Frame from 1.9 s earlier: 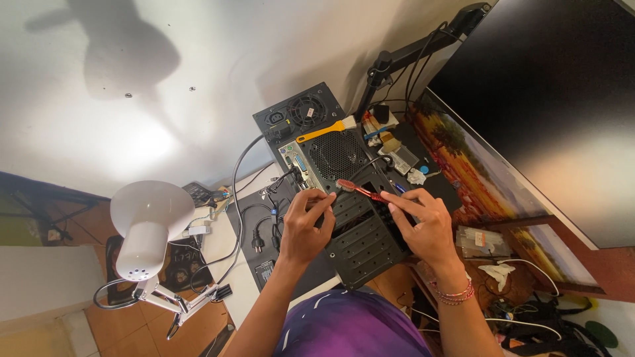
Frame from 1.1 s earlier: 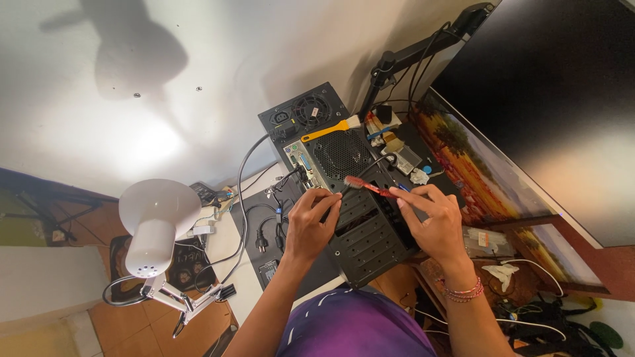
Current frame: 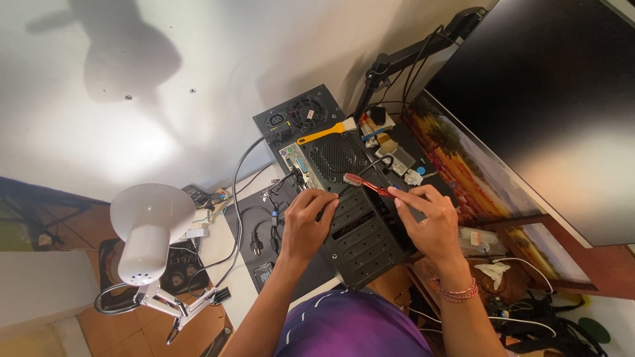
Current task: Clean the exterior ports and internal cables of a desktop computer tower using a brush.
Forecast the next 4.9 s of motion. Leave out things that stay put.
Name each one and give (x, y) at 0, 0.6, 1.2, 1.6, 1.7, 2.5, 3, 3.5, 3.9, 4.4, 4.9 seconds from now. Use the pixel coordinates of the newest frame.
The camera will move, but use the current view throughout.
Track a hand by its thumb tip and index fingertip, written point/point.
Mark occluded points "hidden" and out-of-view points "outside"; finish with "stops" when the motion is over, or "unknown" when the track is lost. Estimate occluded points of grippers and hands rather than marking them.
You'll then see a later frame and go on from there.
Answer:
red toothbrush: (375, 187) (369, 196) (371, 196) (369, 200) (374, 194) stops
black power cable: (349, 185) (351, 183) (350, 184) (351, 186) (347, 191) stops
left hand: (335, 201)/(334, 197) (337, 203)/(335, 195) (331, 212)/(337, 202) (336, 208)/(335, 202) (336, 207)/(335, 202) (331, 216)/(337, 204) (337, 210)/(335, 205) stops
right hand: (395, 202)/(390, 190) (394, 206)/(389, 192) (391, 212)/(387, 196) (392, 213)/(387, 200) (392, 212)/(388, 199) (394, 212)/(392, 199) (394, 214)/(389, 201) (392, 216)/(388, 203) (394, 214)/(390, 202) (394, 212)/(391, 198) (391, 215)/(387, 203)

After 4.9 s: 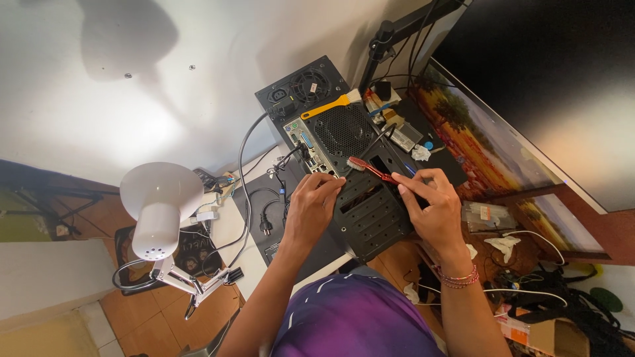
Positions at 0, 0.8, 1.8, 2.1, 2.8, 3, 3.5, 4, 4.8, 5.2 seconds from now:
black power cable: (350, 172) (355, 164) stops
left hand: (340, 187)/(343, 181) (338, 187)/(343, 176) (340, 185)/(341, 180) (336, 187)/(343, 177) (334, 190)/(342, 178) (337, 186)/(338, 178) (344, 182)/(346, 175) (329, 199)/(342, 183) (340, 188)/(346, 177) (341, 183)/(341, 175)

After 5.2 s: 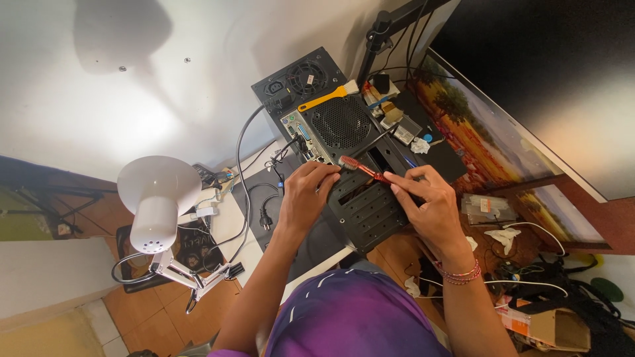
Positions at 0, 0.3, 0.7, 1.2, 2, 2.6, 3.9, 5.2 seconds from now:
black power cable: (355, 156) (356, 157) (347, 165) (345, 170) (352, 161) (346, 165) (356, 157) (349, 166)
left hand: (337, 175)/(337, 168) (341, 177)/(340, 170) (336, 179)/(341, 167) (341, 179)/(337, 174) (324, 188)/(339, 175) (340, 176)/(338, 169) stops

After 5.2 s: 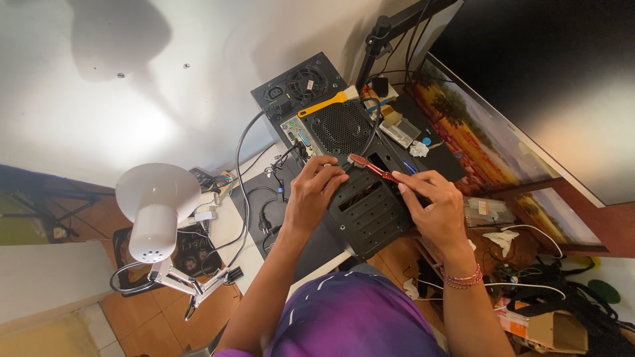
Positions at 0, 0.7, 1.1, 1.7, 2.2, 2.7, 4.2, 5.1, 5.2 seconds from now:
left hand: (345, 178)/(341, 172) (339, 183)/(341, 172) (348, 178)/(344, 174) (328, 192)/(345, 174) (348, 178)/(345, 172) (333, 190)/(345, 173) (331, 186)/(341, 175) (324, 190)/(338, 175) (330, 184)/(338, 171)

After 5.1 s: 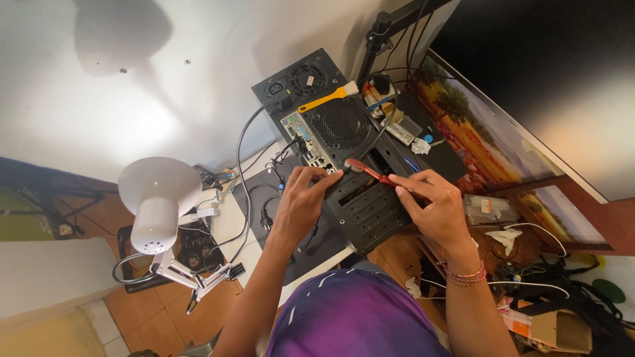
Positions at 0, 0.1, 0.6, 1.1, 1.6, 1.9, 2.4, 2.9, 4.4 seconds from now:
black power cable: (348, 170) (358, 159) (359, 155) (348, 166) (352, 160) (340, 167) (344, 167) (344, 166) (333, 176)
left hand: (325, 187)/(339, 172) (331, 181)/(339, 168) (340, 173)/(343, 165) (343, 174)/(337, 169) (312, 196)/(335, 170) (318, 189)/(327, 174) (330, 182)/(335, 170) (337, 179)/(335, 172) (316, 200)/(311, 191)

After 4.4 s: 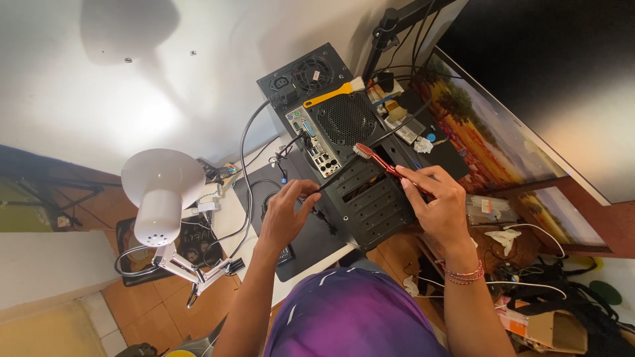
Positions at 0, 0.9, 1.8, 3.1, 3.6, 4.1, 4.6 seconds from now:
red toothbrush: (384, 165) (376, 175) (390, 160) (372, 173) (378, 169) (378, 169) (389, 163)
black power cable: (337, 173) (355, 159) (354, 157) (342, 169) (354, 162) stops
left hand: (319, 196)/(314, 187) (343, 176)/(341, 169) (345, 169)/(342, 163) (332, 176)/(333, 168) (346, 165)/(345, 159) (348, 165)/(342, 161) (341, 171)/(339, 162)

